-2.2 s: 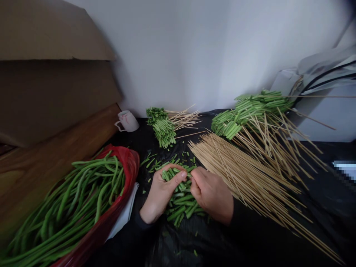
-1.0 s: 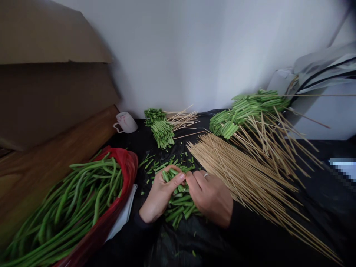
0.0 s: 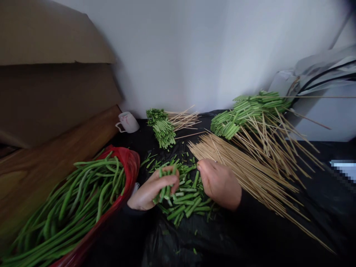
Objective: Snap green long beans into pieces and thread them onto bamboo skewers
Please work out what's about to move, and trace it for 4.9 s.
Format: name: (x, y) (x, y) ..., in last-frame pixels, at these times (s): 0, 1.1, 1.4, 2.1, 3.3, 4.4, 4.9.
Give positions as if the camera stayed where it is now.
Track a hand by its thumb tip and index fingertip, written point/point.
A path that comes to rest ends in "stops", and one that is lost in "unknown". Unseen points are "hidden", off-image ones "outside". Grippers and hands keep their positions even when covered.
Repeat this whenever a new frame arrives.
handful of green long beans: (167, 182) (180, 175) hidden hidden hidden hidden hidden
bunch of bamboo skewers: (238, 169) (238, 169) (238, 169) (238, 169) (242, 180) (237, 169) (235, 163)
left hand: (180, 176)/(175, 184) (182, 173)/(186, 164) (185, 179)/(191, 173) (156, 227)/(165, 225) (156, 251)/(162, 247) (154, 261)/(161, 244) (152, 264)/(160, 245)
right hand: (203, 168)/(201, 174) (194, 173)/(191, 176) (191, 175)/(194, 186) (221, 161)/(224, 161) (230, 178)/(236, 180) (216, 181)/(220, 174) (221, 163)/(217, 157)

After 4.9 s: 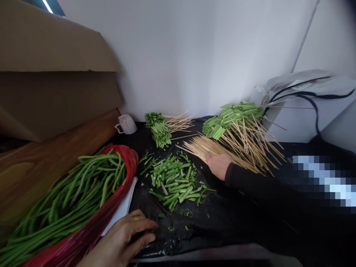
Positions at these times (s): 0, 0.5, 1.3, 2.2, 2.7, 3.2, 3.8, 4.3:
single bamboo skewer: hidden (226, 153) (219, 153) (208, 163) (205, 166) (208, 170) (208, 170) hidden
left hand: (149, 240)/(156, 225) (153, 237)/(159, 224) (169, 164)/(170, 158) (171, 177)/(170, 172) (160, 155)/(161, 153) (165, 156)/(165, 156) stops
right hand: (210, 159)/(207, 155) (229, 153)/(228, 153) (223, 158)/(222, 157) (195, 160)/(192, 156) (194, 163)/(189, 162) (214, 152)/(213, 153) (224, 158)/(223, 160) (225, 152)/(225, 153)

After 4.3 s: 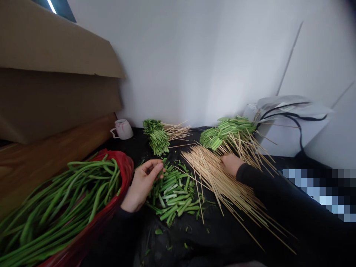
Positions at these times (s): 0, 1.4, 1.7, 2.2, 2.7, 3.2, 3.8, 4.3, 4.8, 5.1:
bunch of bamboo skewers: (221, 161) (219, 160) (218, 158) (215, 153) (206, 165) (211, 167) (214, 168) stops
single bamboo skewer: hidden hidden hidden hidden hidden hidden (221, 154) (201, 162) (194, 174) (194, 172)
green bean piece: (164, 163) (164, 163) (164, 163) (164, 163) (164, 163) (164, 164) (164, 164) (153, 164) (158, 165) (161, 162)
left hand: (165, 163)/(165, 164) (165, 164)/(164, 164) (165, 164)/(165, 165) (165, 164)/(165, 165) (165, 164)/(165, 165) (166, 164)/(165, 166) (166, 165)/(165, 166) (155, 160)/(154, 164) (160, 162)/(159, 164) (162, 165)/(161, 161)
right hand: (223, 162)/(222, 164) (216, 164)/(217, 159) (215, 163)/(217, 159) (215, 155)/(215, 153) (198, 163)/(199, 159) (201, 167)/(206, 161) (216, 153)/(217, 158) (199, 163)/(193, 161) (190, 175)/(183, 171) (192, 172)/(184, 167)

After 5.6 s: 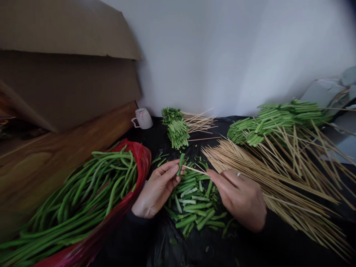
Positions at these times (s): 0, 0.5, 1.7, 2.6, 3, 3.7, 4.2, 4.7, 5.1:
single bamboo skewer: (219, 179) (219, 183) (213, 187) (220, 171) (219, 172) (215, 178) (214, 179) (213, 182) (212, 182)
green bean piece: (181, 164) (180, 165) (196, 176) (213, 167) (212, 169) (208, 175) (207, 176) stops
left hand: (180, 167)/(182, 162) (181, 168)/(181, 164) (197, 178)/(196, 179) (186, 174)/(185, 174) (189, 187)/(187, 188) (174, 163)/(175, 159) (173, 164)/(173, 159) (176, 166)/(175, 161) (175, 164)/(173, 162)
right hand: (219, 179)/(207, 172) (216, 181)/(208, 179) (211, 185)/(203, 187) (220, 173)/(214, 174) (219, 173)/(214, 174) (215, 180)/(210, 180) (215, 181)/(209, 181) (215, 184)/(207, 185) (214, 184)/(206, 184)

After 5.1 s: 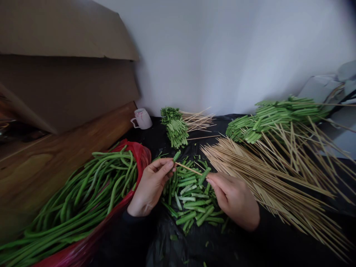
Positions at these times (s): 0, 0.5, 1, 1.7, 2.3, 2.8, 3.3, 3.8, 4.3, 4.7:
single bamboo skewer: (211, 179) (211, 181) (211, 183) (209, 180) (216, 174) (216, 174) (213, 177) (213, 177) (213, 180) (212, 180)
green bean piece: (204, 176) (204, 178) (204, 179) (219, 236) stops
green bean piece: (175, 159) (177, 161) (179, 163) (201, 178) (209, 170) (209, 170) (205, 174) (205, 175) stops
left hand: (174, 163)/(173, 161) (176, 165)/(175, 164) (179, 166)/(177, 165) (199, 182)/(198, 176) (177, 165)/(176, 161) (188, 174)/(189, 173) (175, 161)/(175, 157) (174, 161)/(174, 158) (177, 163)/(176, 161) (176, 163)/(175, 162)
right hand: (213, 181)/(205, 182) (212, 183)/(205, 185) (212, 184)/(205, 187) (208, 183)/(202, 187) (215, 174)/(210, 176) (215, 173)/(210, 176) (212, 179)/(207, 181) (212, 179)/(206, 181) (212, 180)/(207, 183) (212, 181)/(206, 185)

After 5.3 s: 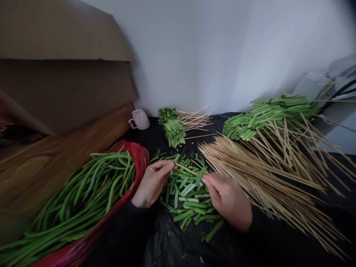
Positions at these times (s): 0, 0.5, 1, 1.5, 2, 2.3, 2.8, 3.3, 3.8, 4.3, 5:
single bamboo skewer: (208, 181) (205, 181) (214, 167) (215, 170) (214, 171) (212, 171) (212, 172) (211, 173) (210, 174) stops
green bean piece: (200, 177) (197, 177) (207, 164) (207, 165) (207, 166) (206, 167) (205, 168) (204, 170) (203, 171) stops
green bean piece: (175, 161) (191, 173) (204, 162) (204, 164) (203, 165) (202, 166) (202, 167) (200, 169) stops
left hand: (175, 164)/(175, 164) (188, 173)/(189, 174) (177, 164)/(178, 161) (169, 159)/(173, 156) (171, 155)/(173, 155) (171, 154)/(172, 151) (175, 157)/(176, 153) (173, 157)/(173, 151) (174, 157)/(172, 152) (174, 158)/(173, 154) (177, 159)/(175, 158)
right hand: (206, 180)/(201, 185) (203, 180)/(197, 184) (211, 169)/(206, 172) (212, 169)/(207, 171) (212, 170)/(208, 174) (211, 171)/(207, 174) (211, 172)/(206, 176) (210, 174)/(205, 178) stops

